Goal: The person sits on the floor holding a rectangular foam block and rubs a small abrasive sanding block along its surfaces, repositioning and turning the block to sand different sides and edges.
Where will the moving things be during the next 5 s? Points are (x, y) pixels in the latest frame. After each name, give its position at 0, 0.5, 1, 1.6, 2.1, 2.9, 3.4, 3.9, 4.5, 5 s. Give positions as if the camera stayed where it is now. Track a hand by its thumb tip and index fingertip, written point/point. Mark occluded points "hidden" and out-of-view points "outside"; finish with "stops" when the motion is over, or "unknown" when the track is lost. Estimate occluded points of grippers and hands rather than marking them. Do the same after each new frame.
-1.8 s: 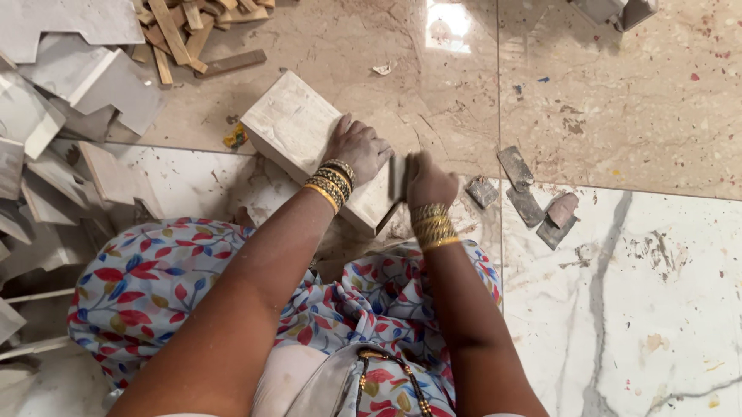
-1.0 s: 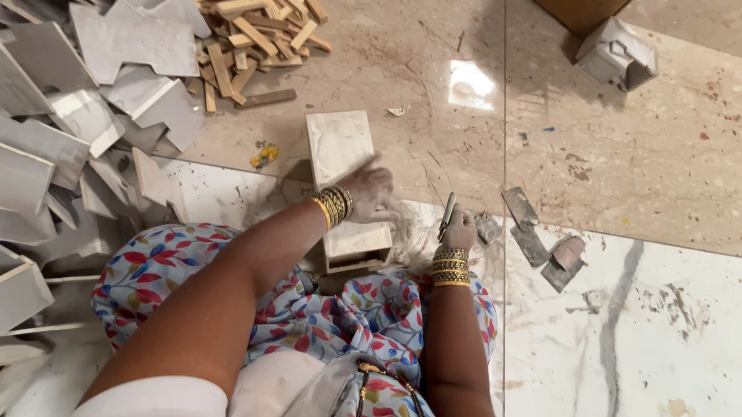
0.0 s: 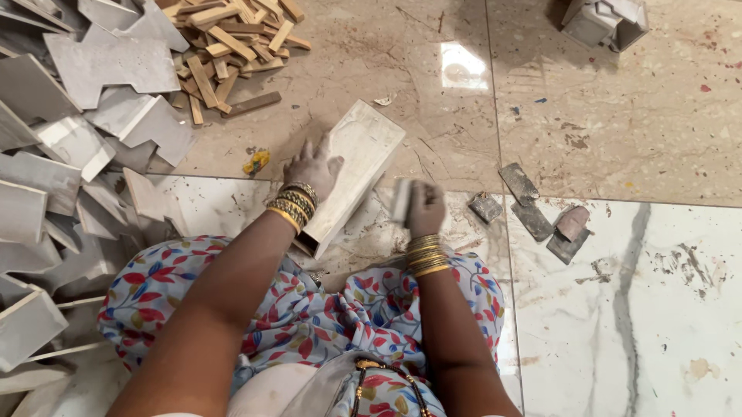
long off-white hollow rectangular block: (344, 176) (344, 192) (352, 193) (351, 196) (355, 195) (357, 194) (363, 189) (367, 194) stops
small grey folded sanding block: (402, 202) (383, 169) (361, 201) (388, 177) (365, 211) (407, 172) (430, 153) (438, 161) (445, 158) (440, 166)
left hand: (343, 156)/(324, 127) (342, 162)/(328, 148) (344, 164)/(329, 151) (346, 166)/(331, 156) (348, 168)/(336, 159) (352, 164)/(341, 161) (361, 156)/(351, 157) (370, 158)/(359, 158) (372, 158)/(363, 155) (373, 162)/(364, 161)
right hand: (416, 182)/(415, 186) (396, 148)/(398, 158) (376, 186)/(370, 186) (397, 170)/(400, 169) (374, 204)/(371, 199) (419, 156)/(419, 166) (442, 135)/(440, 143) (449, 141)/(450, 155) (457, 137)/(459, 152) (450, 151)/(453, 163)

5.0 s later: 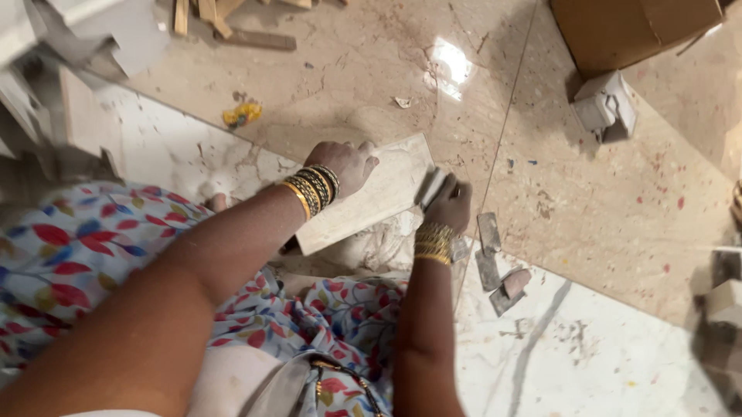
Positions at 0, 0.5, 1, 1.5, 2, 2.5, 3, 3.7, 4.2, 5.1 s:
long off-white hollow rectangular block: (361, 192) (353, 184) (366, 189) (369, 191) (354, 186) (339, 183) (327, 179) (323, 179) (325, 178) (326, 173)
small grey folded sanding block: (431, 186) (429, 185) (343, 218) (370, 180) (427, 165) (411, 237) (380, 238) (395, 212) (381, 232) (378, 241)
left hand: (375, 161)/(362, 152) (260, 132)/(256, 135) (310, 170)/(318, 175) (315, 180)/(320, 188) (309, 161)/(307, 182) (314, 119)/(304, 89) (389, 186)/(378, 172) (389, 188)/(381, 175) (389, 189)/(378, 179) (391, 183)/(377, 170)
right hand: (447, 177)/(443, 188) (445, 174)/(447, 184) (354, 203)/(358, 202) (363, 175)/(378, 176) (452, 151)/(451, 164) (436, 224)/(423, 236) (399, 217)/(398, 237) (416, 190)/(405, 213) (396, 210)/(396, 236) (394, 219)/(394, 241)

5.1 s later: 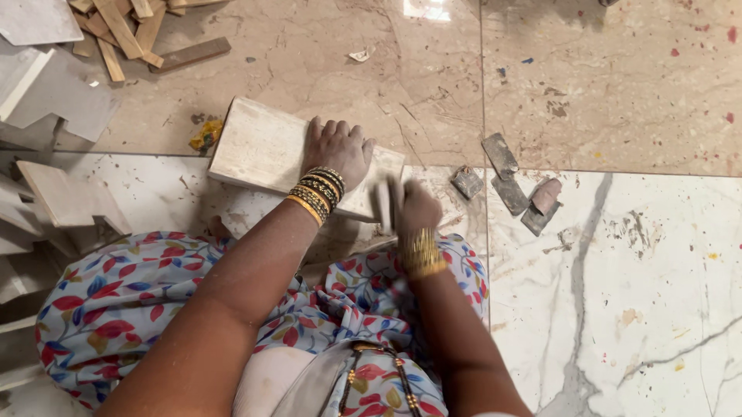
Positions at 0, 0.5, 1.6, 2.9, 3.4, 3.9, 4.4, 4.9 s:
small grey folded sanding block: (385, 204) (395, 174) (383, 189) (380, 215) (376, 214) (372, 214) (370, 208) (395, 157)
right hand: (392, 177)/(402, 198) (410, 151)/(410, 172) (372, 196)/(407, 168) (376, 227)/(372, 207) (372, 226)/(367, 209) (371, 225)/(362, 209) (373, 220)/(361, 199) (392, 149)/(394, 135)

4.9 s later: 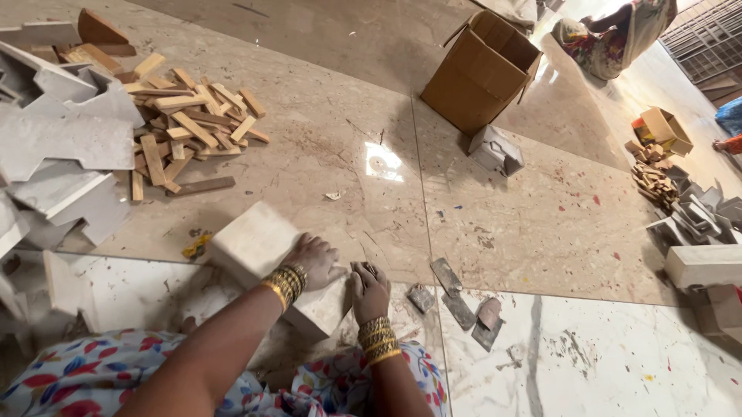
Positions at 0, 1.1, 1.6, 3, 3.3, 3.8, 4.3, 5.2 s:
long off-white hollow rectangular block: (284, 269) (331, 269) (331, 272) (331, 276) (335, 277) stops
small grey folded sanding block: (359, 279) (331, 296) (341, 295) (386, 243) (327, 316) (348, 286) (384, 250) (328, 318)
left hand: (345, 270)/(331, 256) (331, 261)/(330, 236) (334, 257)/(332, 231) (334, 260)/(340, 242) (335, 260)/(339, 240) (334, 261)/(341, 241) (334, 257)/(342, 240) (337, 263)/(344, 245)
right hand: (356, 272)/(359, 261) (346, 282)/(341, 275) (350, 273)/(353, 272) (396, 218)/(401, 228) (324, 297)/(337, 291) (349, 273)/(353, 272) (384, 232)/(391, 244) (324, 304)/(337, 296)

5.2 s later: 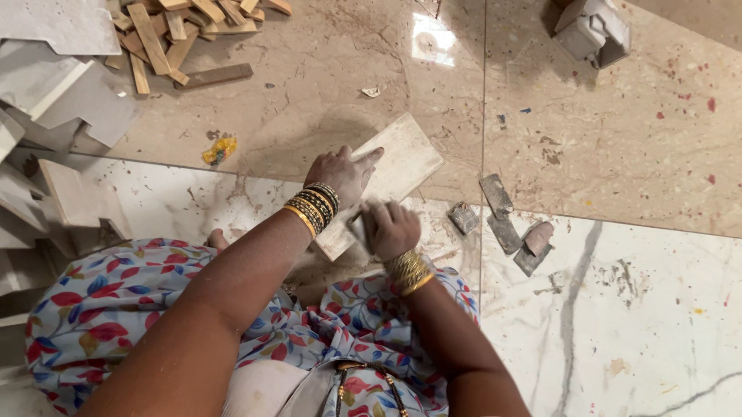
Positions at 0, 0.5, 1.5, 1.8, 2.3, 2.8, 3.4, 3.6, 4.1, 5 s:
long off-white hollow rectangular block: (373, 186) (373, 184) (318, 160) (315, 162) (313, 163) (312, 158) (315, 149) (315, 149) (327, 139) (334, 127)
small grey folded sanding block: (362, 228) (375, 214) (401, 217) (364, 229) (354, 245) (356, 225) (393, 210) (380, 209) (379, 214) hidden
left hand: (372, 171)/(382, 149) (370, 170)/(381, 149) (361, 158)/(353, 126) (363, 162)/(352, 133) (360, 166)/(349, 138) (357, 157)/(344, 131) outside/(294, 412) outside (349, 178)/(322, 151) (370, 193)/(355, 145)
right hand: (358, 213)/(372, 206) (379, 199)/(378, 205) (412, 193)/(411, 206) (365, 205)/(371, 215) (370, 217)/(376, 217) (365, 204)/(372, 205) (410, 194)/(411, 196) (392, 197)/(396, 200) (375, 198)/(384, 196) (391, 197)/(397, 171)

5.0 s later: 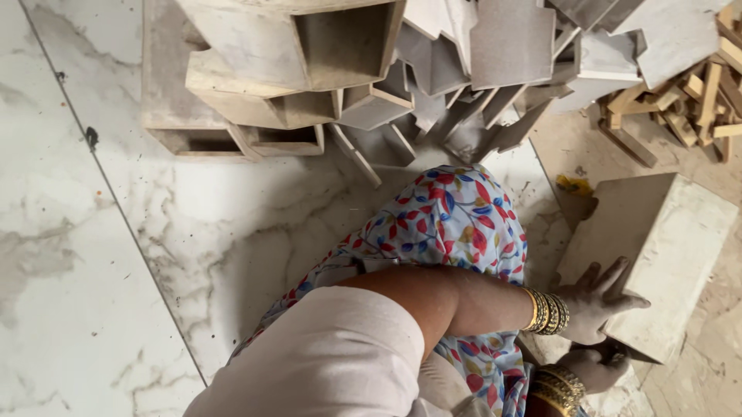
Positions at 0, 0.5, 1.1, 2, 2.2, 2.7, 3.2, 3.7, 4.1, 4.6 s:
long off-white hollow rectangular block: (643, 264) (631, 266) (626, 256) (611, 257) (615, 266) (621, 285) (619, 237) (613, 234) (607, 229) (601, 230)
small grey folded sanding block: hidden hidden hidden hidden hidden hidden (581, 358) (577, 334) stops
left hand: (609, 335)/(662, 301) (613, 338)/(665, 299) (598, 341)/(627, 293) (632, 339)/(705, 345) (639, 337)/(706, 354) (678, 380)/(718, 364) (660, 362)/(692, 309) (647, 351)/(670, 293) (640, 345)/(664, 289) (633, 342)/(661, 290)
right hand: (591, 347)/(624, 340) (594, 333)/(620, 328) (567, 334)/(586, 332) (627, 358)/(646, 353) (638, 381)/(660, 372) (661, 381)/(675, 368) (590, 363)/(605, 346) (570, 333)/(597, 339) (570, 327)/(594, 353) (562, 327)/(565, 331)

